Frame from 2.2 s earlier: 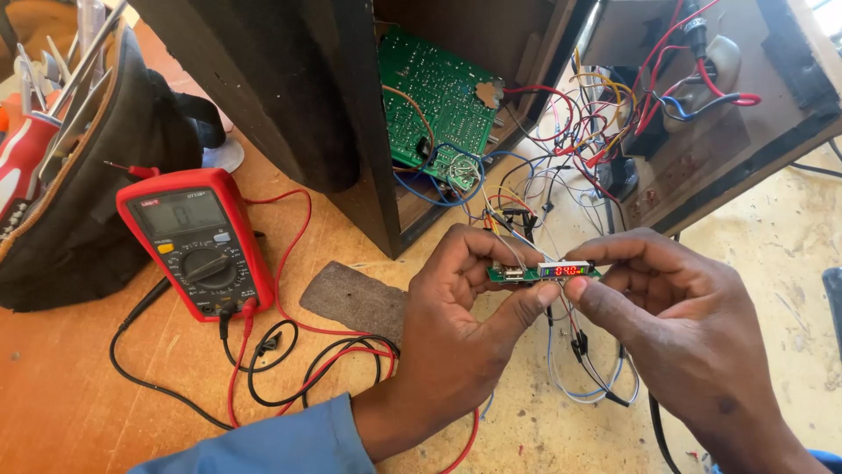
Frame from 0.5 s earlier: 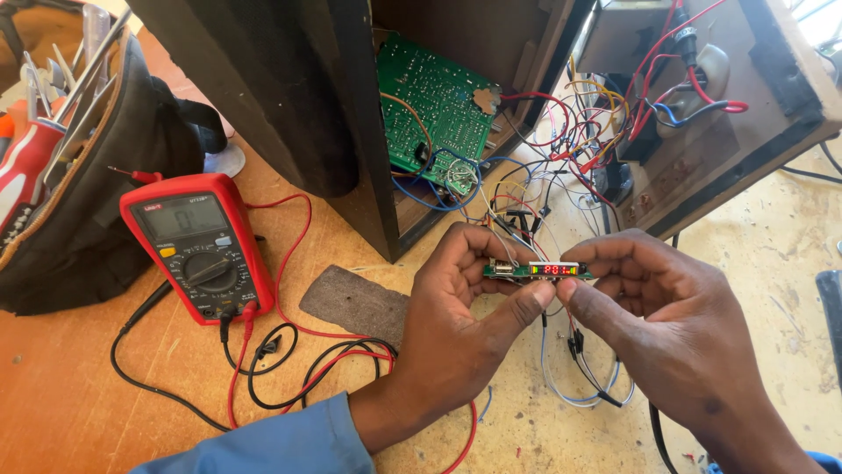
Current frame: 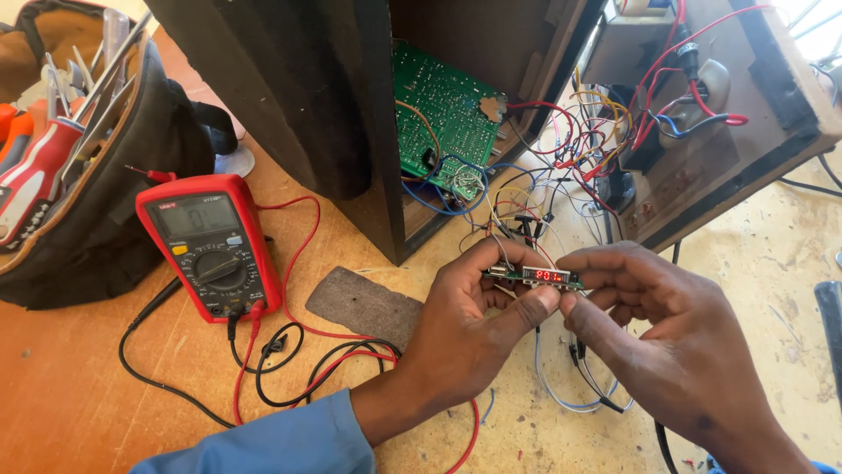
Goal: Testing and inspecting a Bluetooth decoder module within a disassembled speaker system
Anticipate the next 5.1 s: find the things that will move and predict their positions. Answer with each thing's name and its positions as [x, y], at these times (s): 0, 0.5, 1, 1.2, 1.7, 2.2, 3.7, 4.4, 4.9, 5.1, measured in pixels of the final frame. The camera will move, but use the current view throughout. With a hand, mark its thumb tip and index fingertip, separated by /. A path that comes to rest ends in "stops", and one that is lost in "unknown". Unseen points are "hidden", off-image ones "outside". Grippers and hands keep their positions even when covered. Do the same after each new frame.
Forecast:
small Bluetooth decoder board with red LED display: [534, 275] [532, 279] [534, 282] [534, 283] [532, 289] stops
left hand: [553, 292]/[546, 274] [550, 294]/[543, 282] [554, 298]/[541, 282] [554, 297]/[541, 284] [548, 302]/[536, 290] [549, 304]/[535, 297] stops
right hand: [567, 303]/[559, 269] [710, 193]/[753, 177] [692, 196]/[713, 212] [685, 198]/[713, 220] [687, 200]/[720, 212] [686, 202]/[721, 206] [687, 202]/[720, 198] [687, 203]/[720, 203] [685, 202]/[721, 200] [683, 203]/[721, 213]

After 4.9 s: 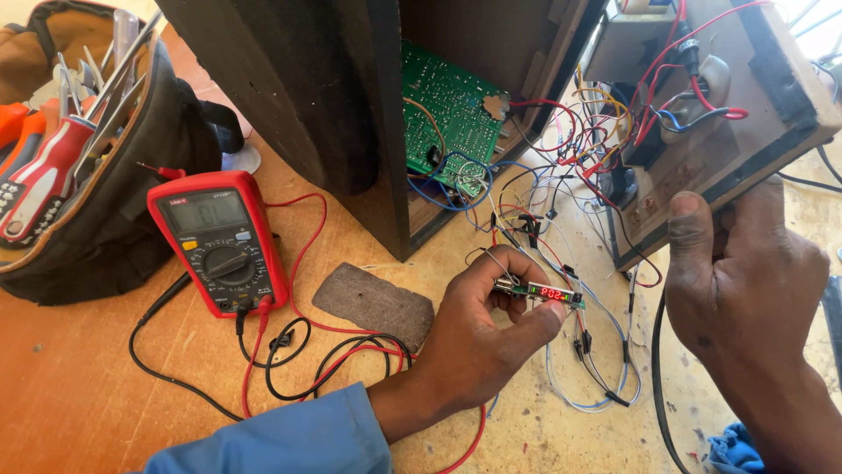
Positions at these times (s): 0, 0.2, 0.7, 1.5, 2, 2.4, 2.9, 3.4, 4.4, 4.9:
right hand: [690, 199]/[725, 197] [687, 200]/[725, 209] [683, 202]/[725, 211] [674, 216]/[716, 220] [676, 210]/[722, 222] [680, 203]/[722, 210] [681, 201]/[726, 205] [684, 201]/[722, 203] [686, 201]/[721, 196] [682, 201]/[715, 191]

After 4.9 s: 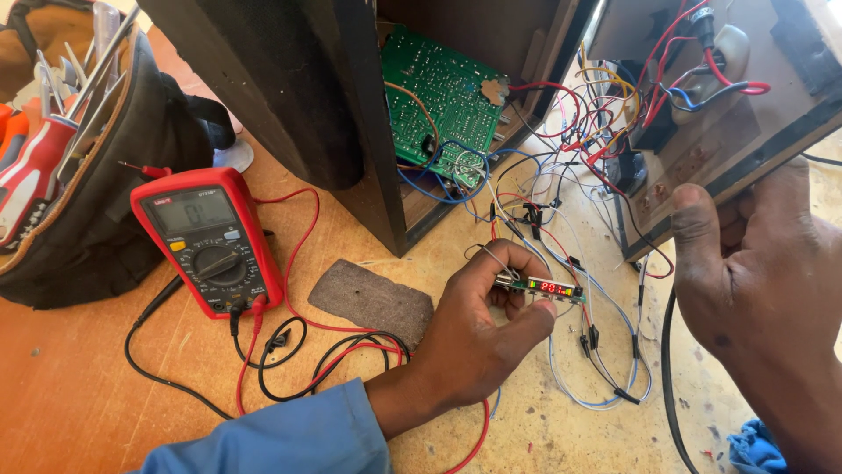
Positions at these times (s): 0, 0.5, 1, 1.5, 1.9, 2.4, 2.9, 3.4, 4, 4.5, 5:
small Bluetooth decoder board with red LED display: [539, 286] [542, 287] [542, 289] [542, 288] [542, 288] [544, 287] [542, 284] [551, 265] [554, 267] [554, 268] [562, 267]
left hand: [547, 306]/[542, 289] [544, 304]/[546, 293] [545, 304]/[542, 296] [547, 300]/[542, 293] [543, 300]/[542, 290] [547, 299]/[545, 290] [550, 297]/[544, 291] [559, 275]/[553, 270] [559, 280]/[554, 272] [560, 277]/[553, 273] [566, 280]/[563, 273]
right hand: [690, 192]/[727, 179] [691, 191]/[718, 187] [689, 191]/[719, 190] [688, 191]/[719, 180] [692, 190]/[721, 187] [666, 192]/[714, 161] [675, 183]/[721, 159] [665, 168]/[701, 171] [671, 174]/[693, 225] [664, 176]/[703, 197] [662, 176]/[693, 193]

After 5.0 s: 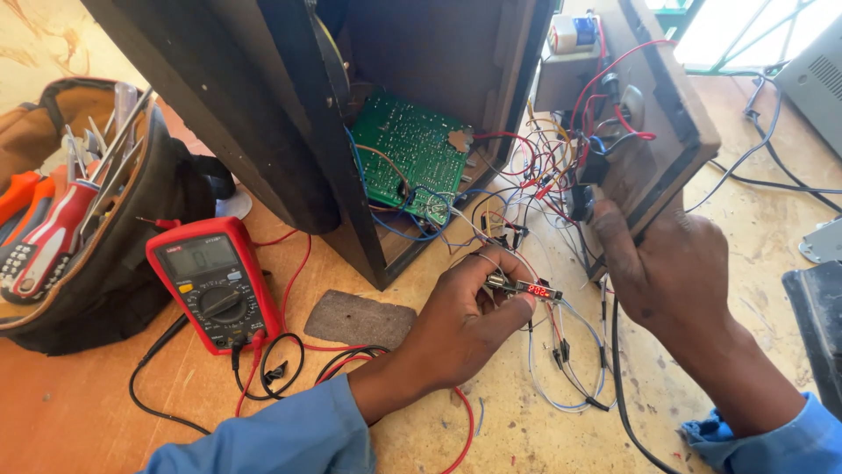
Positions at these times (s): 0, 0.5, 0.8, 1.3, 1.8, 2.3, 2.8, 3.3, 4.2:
small Bluetooth decoder board with red LED display: [525, 287] [520, 284] [511, 275] [488, 292] [483, 287] stops
left hand: [529, 298]/[527, 292] [527, 294]/[517, 290] [513, 284]/[508, 278] [489, 305]/[485, 294] [487, 298]/[476, 289] stops
right hand: [604, 205]/[634, 217] [606, 208]/[645, 207] [606, 211]/[643, 195] [606, 213]/[642, 200] [606, 214]/[646, 183] [606, 210]/[650, 200] [606, 208]/[645, 215] [610, 211]/[646, 215] [607, 210]/[647, 208]

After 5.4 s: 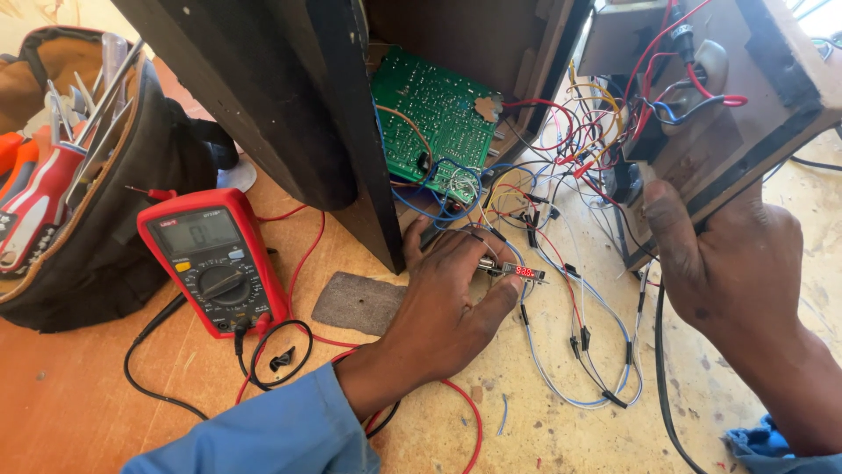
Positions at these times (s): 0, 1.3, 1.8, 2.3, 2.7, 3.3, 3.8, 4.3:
right hand: [661, 190]/[700, 188] [662, 192]/[715, 165] [659, 191]/[711, 158] [659, 190]/[705, 174] [656, 190]/[713, 157] stops

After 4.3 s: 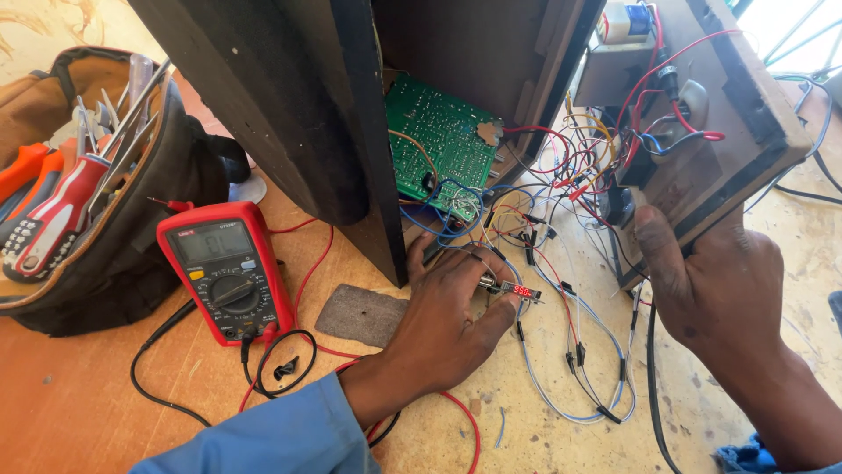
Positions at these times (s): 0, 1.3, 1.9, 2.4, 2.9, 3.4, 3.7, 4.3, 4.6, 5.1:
right hand: [649, 217]/[702, 182] [534, 229]/[531, 235] [448, 180]/[447, 187] [505, 112]/[538, 123] [834, 129]/[808, 157] [629, 247]/[660, 281] [625, 239]/[660, 282] [630, 241]/[640, 286] [631, 241]/[648, 285] [632, 242]/[653, 284]

